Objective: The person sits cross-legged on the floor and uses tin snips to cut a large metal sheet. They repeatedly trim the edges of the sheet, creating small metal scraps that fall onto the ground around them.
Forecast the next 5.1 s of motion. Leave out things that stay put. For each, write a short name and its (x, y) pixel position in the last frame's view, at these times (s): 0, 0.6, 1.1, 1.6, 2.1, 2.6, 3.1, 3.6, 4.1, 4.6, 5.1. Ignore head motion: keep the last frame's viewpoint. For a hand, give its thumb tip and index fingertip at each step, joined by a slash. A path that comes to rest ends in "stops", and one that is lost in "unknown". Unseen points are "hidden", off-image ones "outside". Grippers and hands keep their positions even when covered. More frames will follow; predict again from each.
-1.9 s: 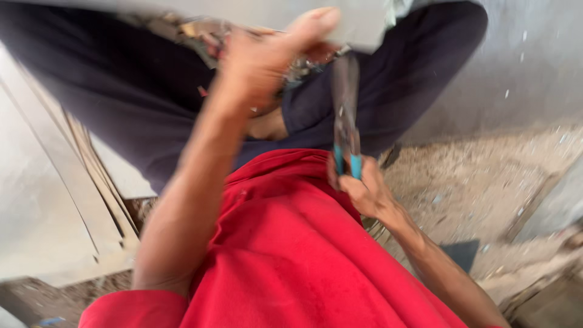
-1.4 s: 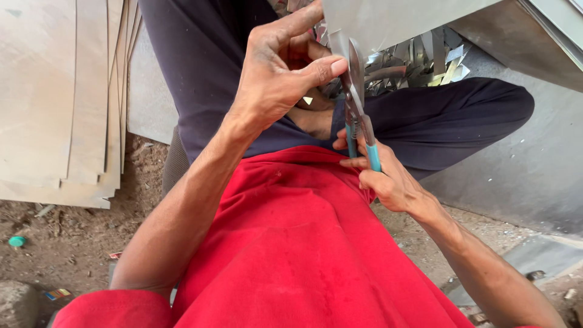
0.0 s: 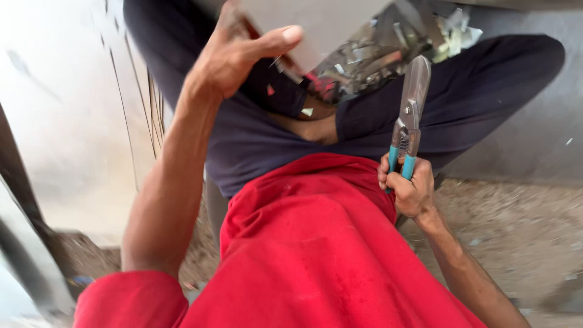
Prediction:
tin snips with teal handles: (409, 120) (406, 123) (404, 126) (425, 130) (418, 124) (420, 118) (351, 113) (330, 104) (345, 110) (385, 119) (382, 119)
large metal sheet: (314, 23) outside (311, 1) outside outside outside outside (314, 13) (323, 28) (292, 46) (282, 52)
left hand: (299, 43)/(282, 50) (429, 76)/(420, 68) (400, 68)/(392, 69) (435, 74)/(427, 61) (411, 89)/(408, 77) (395, 41)/(397, 37) (262, 39)/(266, 41) (270, 46)/(275, 37) (249, 5)/(250, 44) (372, 60)/(374, 53) (370, 68)/(368, 59)
right hand: (391, 176)/(382, 173) (371, 177)/(369, 143) (402, 163)/(398, 167) (399, 176)/(387, 170) (398, 170)/(388, 165) (396, 169)/(388, 165) (358, 171)/(342, 155) (339, 164)/(327, 150) (367, 159)/(361, 154) (366, 183)/(355, 145) (363, 178)/(353, 158)

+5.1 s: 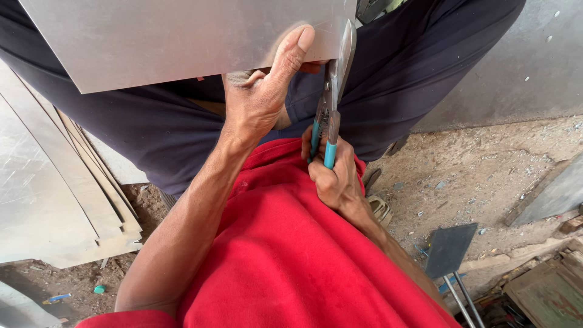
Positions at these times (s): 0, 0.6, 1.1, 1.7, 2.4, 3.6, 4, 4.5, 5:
tin snips with teal handles: (332, 98) (338, 87) (327, 96) (305, 53) (318, 54) (376, 109) (409, 112) (357, 97) (353, 108)
large metal sheet: (187, 38) (202, 43) outside outside outside outside outside outside (233, 1)
left hand: (304, 47)/(303, 32) (308, 54)/(313, 43) (214, 24)/(198, 15) (179, 43)/outside (206, 37)/outside (246, 10)/outside outside (354, 40)/(350, 34) (337, 41)/(339, 31)
right hand: (319, 170)/(307, 147) (316, 154)/(304, 140) (344, 151)/(341, 146) (350, 129)/(315, 98) (354, 133)/(328, 106) (368, 167)/(356, 161) (382, 162)/(371, 150) (342, 166)/(325, 137) (336, 174)/(326, 152)

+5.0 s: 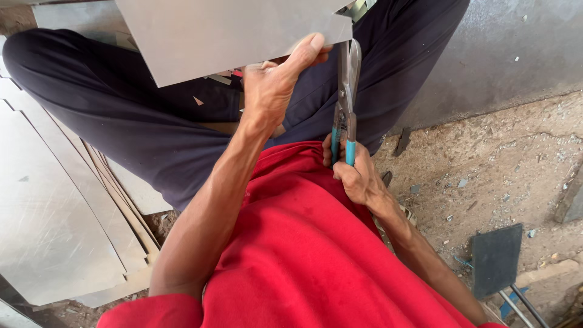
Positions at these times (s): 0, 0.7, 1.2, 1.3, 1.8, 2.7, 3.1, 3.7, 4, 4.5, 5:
tin snips with teal handles: (345, 105) (351, 101) (273, 110) (274, 109) (341, 119) (228, 143) (262, 108) (220, 100) (216, 101) (251, 107) (306, 101)
large metal sheet: (228, 32) (245, 21) (273, 7) (275, 5) outside (48, 211) stops
large metal sheet with printed lettering: hidden hidden hidden hidden outside outside outside outside (126, 4) (121, 39) (156, 57)
left hand: (314, 45)/(318, 37) (205, 51)/(205, 43) (202, 83)/(181, 70) (202, 82)/(178, 70) outside/(189, 2) (68, 200)/(28, 199) outside (87, 67)/(84, 45) (94, 67)/(90, 47) (85, 50)/(124, 92) (264, 50)/(270, 39)
right hand: (339, 169)/(328, 150) (351, 166)/(338, 156) (308, 164)/(292, 150) (308, 162)/(293, 150) (366, 159)/(359, 159) (277, 171)/(275, 171) (296, 149)/(291, 148) (250, 169)/(236, 153) (241, 163)/(233, 150) (283, 158)/(275, 149) (299, 174)/(285, 131)

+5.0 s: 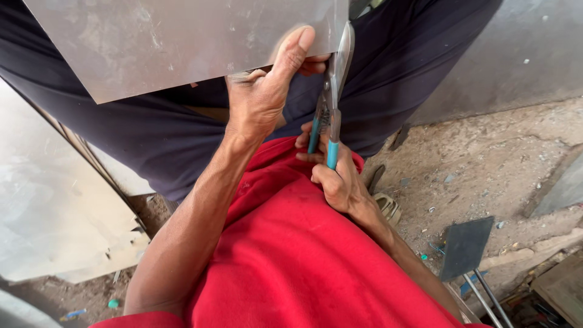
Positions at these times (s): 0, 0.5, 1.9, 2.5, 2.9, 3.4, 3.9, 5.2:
tin snips with teal handles: (331, 98) (333, 91) (292, 80) (280, 61) (294, 89) (309, 83) (358, 108) (330, 101)
large metal sheet with printed lettering: (182, 41) (181, 56) (172, 4) outside outside outside outside (185, 25)
left hand: (303, 44)/(306, 31) (305, 49)/(303, 35) (163, 65)/(125, 19) (163, 63)/(123, 18) (233, 54)/(200, 12) (236, 52)/(218, 12) (232, 26)/(228, 5) (302, 53)/(307, 42)
right hand: (319, 173)/(303, 127) (321, 159)/(311, 143) (332, 147)/(307, 121) (319, 122)/(311, 118) (311, 166)/(287, 134) (323, 151)/(308, 140) (359, 166)/(346, 162) (322, 171)/(309, 146)

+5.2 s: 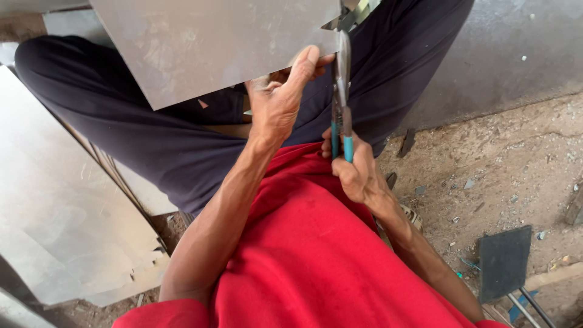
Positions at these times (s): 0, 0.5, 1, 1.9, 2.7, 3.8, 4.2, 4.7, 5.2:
tin snips with teal handles: (342, 100) (338, 113) (345, 105) (302, 121) (308, 102) (341, 79) (347, 107) (323, 80) (330, 84)
large metal sheet with printed lettering: (214, 41) (222, 50) (234, 39) (270, 22) outside outside outside outside (240, 7)
left hand: (312, 55)/(316, 47) (312, 58)/(311, 50) (213, 74)/(204, 63) (197, 60)/(188, 73) (87, 34)/(84, 20) outside/(125, 11) (263, 7)/(277, 19) (228, 47)/(232, 41) unknown
right hand: (339, 165)/(326, 144) (338, 171)/(328, 155) (350, 169)/(338, 156) (339, 150)/(337, 152) (343, 136)/(336, 130) (371, 115)/(367, 115) (369, 144)/(357, 139) (356, 123)/(343, 116) (372, 121)/(369, 122)

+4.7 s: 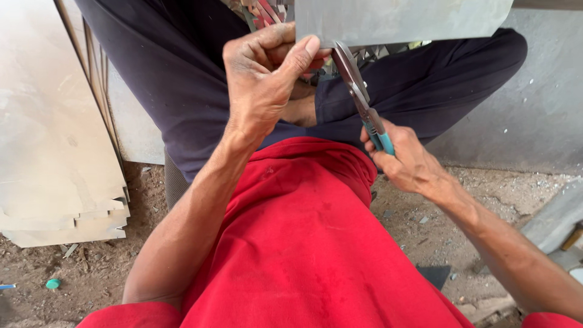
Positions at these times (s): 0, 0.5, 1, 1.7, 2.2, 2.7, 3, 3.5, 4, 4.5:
tin snips with teal handles: (362, 100) (365, 106) (387, 119) (365, 122) (331, 111) (327, 100) (325, 103) (388, 125) (384, 113) (371, 121)
large metal sheet with printed lettering: (401, 20) (341, 4) outside outside (336, 15) (322, 19) (321, 23) (332, 14) outside outside
right hand: (380, 151)/(368, 140) (393, 154)/(389, 153) (356, 173)/(345, 151) (345, 171)/(334, 161) (357, 172)/(325, 136) (351, 163)/(326, 138) (346, 156)/(338, 152) (364, 175)/(355, 169) (355, 167)/(348, 134) (384, 159)/(380, 162)

